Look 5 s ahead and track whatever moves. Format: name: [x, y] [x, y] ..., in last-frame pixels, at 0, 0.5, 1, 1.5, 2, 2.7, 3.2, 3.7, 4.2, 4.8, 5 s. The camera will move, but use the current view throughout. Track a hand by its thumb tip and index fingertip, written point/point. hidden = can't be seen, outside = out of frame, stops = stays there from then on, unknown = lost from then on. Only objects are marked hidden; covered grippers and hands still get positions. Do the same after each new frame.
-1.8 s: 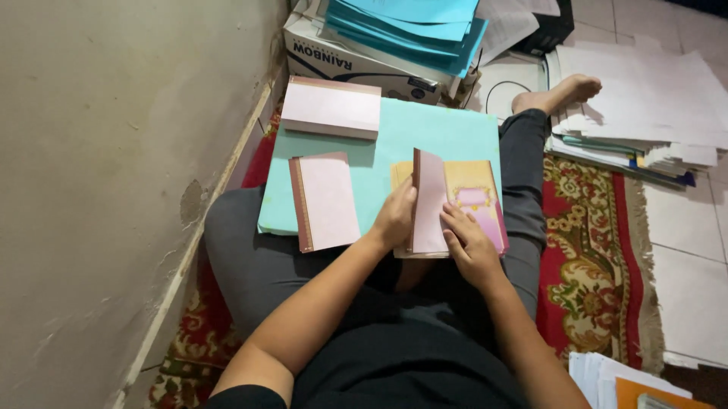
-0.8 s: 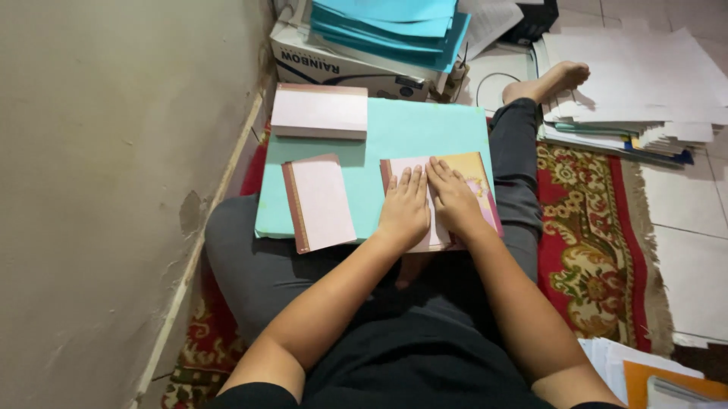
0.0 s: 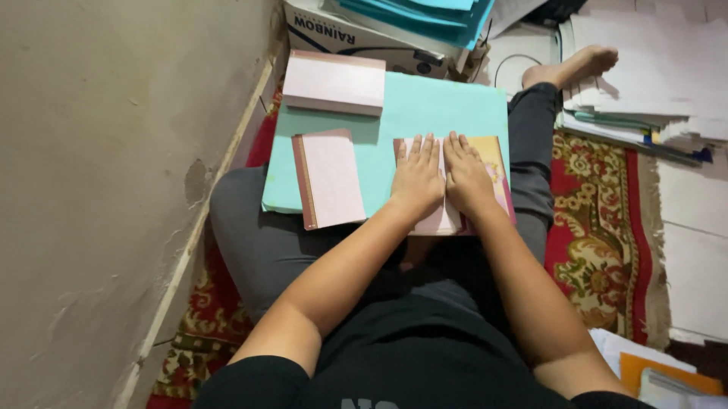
pink and gold invitation card: [423, 185] [424, 183] [426, 185] [424, 185] [423, 185] [425, 184] [426, 185] [424, 179] [427, 180] [400, 185] [341, 174]
left hand: [439, 172]/[437, 142] [437, 173]/[437, 143] [435, 176]/[439, 147] [447, 160]/[449, 137] [436, 182]/[439, 155] [435, 180]/[434, 151] [458, 155]/[452, 129] [451, 209]/[448, 177] [455, 205]/[453, 173] [418, 236]/[435, 219] [365, 211]/[378, 194]
right hand: [451, 169]/[445, 140] [455, 187]/[440, 155] [466, 237]/[453, 203] [470, 231]/[451, 201] [457, 197]/[442, 162] [450, 170]/[440, 141] [465, 228]/[455, 194] [450, 166]/[441, 137] [464, 204]/[457, 171] [464, 198]/[463, 173] [463, 196]/[463, 173]

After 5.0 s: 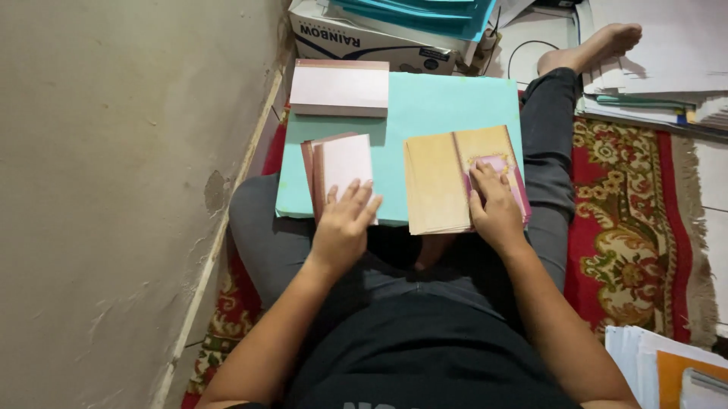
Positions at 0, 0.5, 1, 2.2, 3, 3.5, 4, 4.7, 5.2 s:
pink and gold invitation card: [462, 180] [462, 180] [463, 179] [463, 180] [430, 183] stops
left hand: [370, 214]/[382, 196] [465, 199]/[475, 172] [470, 205]/[463, 169] [466, 207]/[461, 169] [453, 181]/[449, 146] [445, 181]/[438, 152] [445, 183]/[436, 153] [450, 160]/[451, 136] [448, 162]/[442, 132]
right hand: [471, 193]/[470, 170] [468, 193]/[473, 173] [500, 188]/[510, 165] [512, 190]/[515, 167] [459, 207]/[452, 200] [459, 171]/[444, 140] [456, 164]/[441, 136] [469, 194]/[458, 161] [473, 213]/[462, 180]

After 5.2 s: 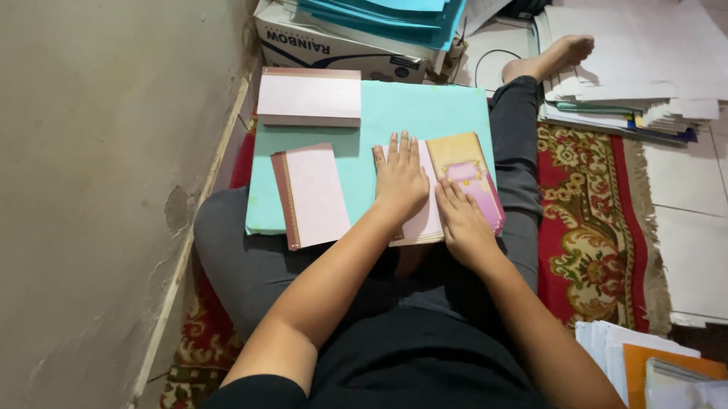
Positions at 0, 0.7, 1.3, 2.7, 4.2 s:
pink and gold invitation card: [407, 190] [407, 191] [406, 192] [320, 191] [318, 195]
left hand: [420, 170]/[414, 141] [419, 170]/[410, 142] [421, 170]/[416, 144] [338, 247]/[339, 217] [434, 214]/[431, 178]
right hand: [447, 221]/[435, 188] [444, 214]/[432, 181] [445, 207]/[432, 175] [434, 208]/[437, 181] [475, 220]/[460, 180]

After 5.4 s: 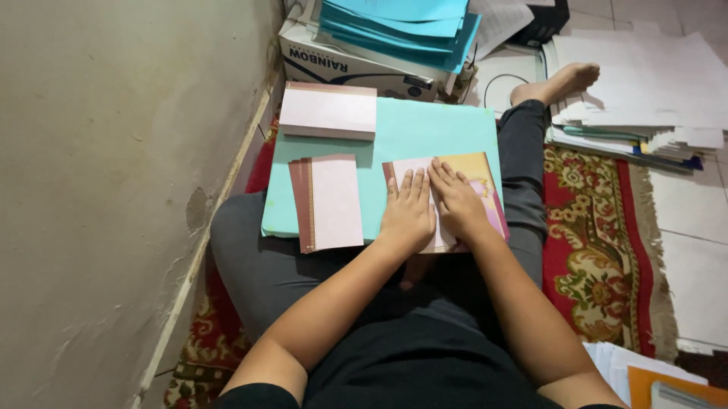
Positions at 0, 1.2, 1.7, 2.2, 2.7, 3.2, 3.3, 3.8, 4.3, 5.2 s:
pink and gold invitation card: [414, 204] [416, 206] [417, 204] [416, 202] [415, 203] [416, 203] [417, 204] [422, 207] [410, 207] [335, 195]
left hand: [432, 208]/[427, 178] [437, 187]/[431, 160] [435, 191]/[428, 162] [438, 186]/[435, 160] [436, 181]/[433, 155] [433, 182]/[426, 155] [435, 183]/[431, 156] [446, 214]/[453, 189] [422, 249]/[443, 226] [455, 230]/[456, 200]
right hand: [445, 198]/[428, 168] [448, 220]/[439, 188] [454, 228]/[442, 196] [448, 205]/[438, 171] [448, 220]/[441, 187] [447, 213]/[439, 181] [455, 227]/[444, 195] [453, 201]/[453, 186] [448, 202]/[454, 181] [492, 197]/[493, 183]

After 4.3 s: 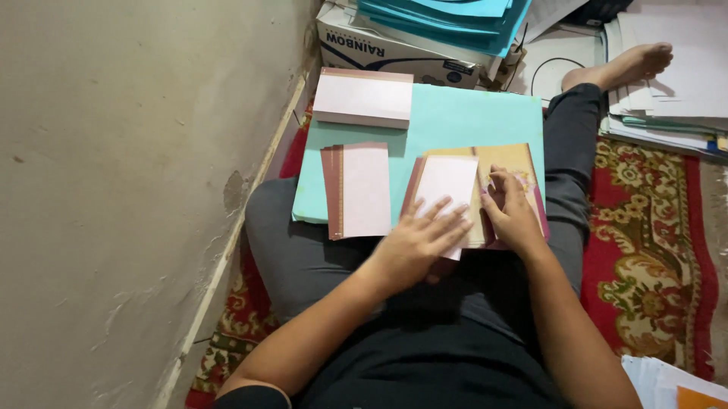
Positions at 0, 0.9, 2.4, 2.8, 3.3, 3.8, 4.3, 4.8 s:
pink and gold invitation card: [439, 202] [363, 186] stops
pink and gold invitation card: [485, 193] [479, 198] [450, 201] stops
left hand: [450, 247]/[473, 224] [486, 229]/[489, 197] [468, 200]/[472, 172] [464, 195]/[465, 167] [464, 196]/[464, 167] [463, 196]/[464, 167] [478, 171]/[479, 148] [465, 181]/[461, 152]
right hand: [480, 199]/[489, 177] [530, 195]/[532, 180] [489, 225]/[473, 202] [485, 207]/[471, 173] [481, 189]/[467, 158] [483, 207]/[473, 175] [490, 239]/[485, 202] [486, 226]/[476, 191]

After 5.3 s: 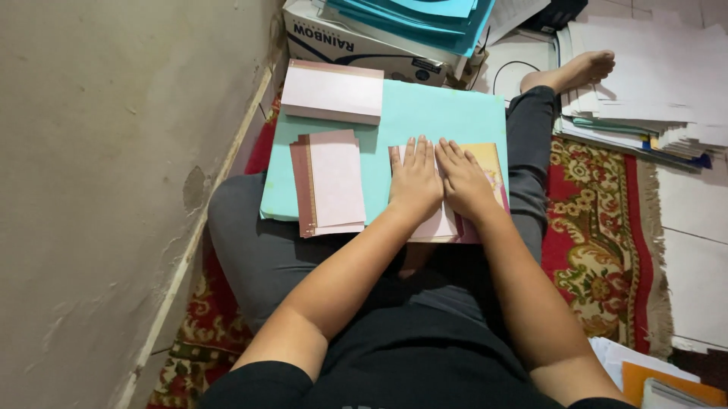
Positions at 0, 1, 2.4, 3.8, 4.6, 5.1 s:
pink and gold invitation card: [421, 191] [422, 193] [341, 170] [339, 177] stops
stack of gold and pink invitation cards: [452, 192] [452, 192] [452, 192] [476, 184] [461, 197] [463, 200]
left hand: [434, 173]/[430, 145] [452, 154]/[446, 130] [346, 212]/[360, 187] [424, 179]/[423, 161] [416, 172]/[427, 167] [427, 179]/[428, 166]
right hand: [449, 179]/[435, 147] [457, 227]/[455, 190] [453, 154]/[456, 138] [529, 204]/[538, 196] [511, 202]/[510, 200] [512, 201]/[507, 192]

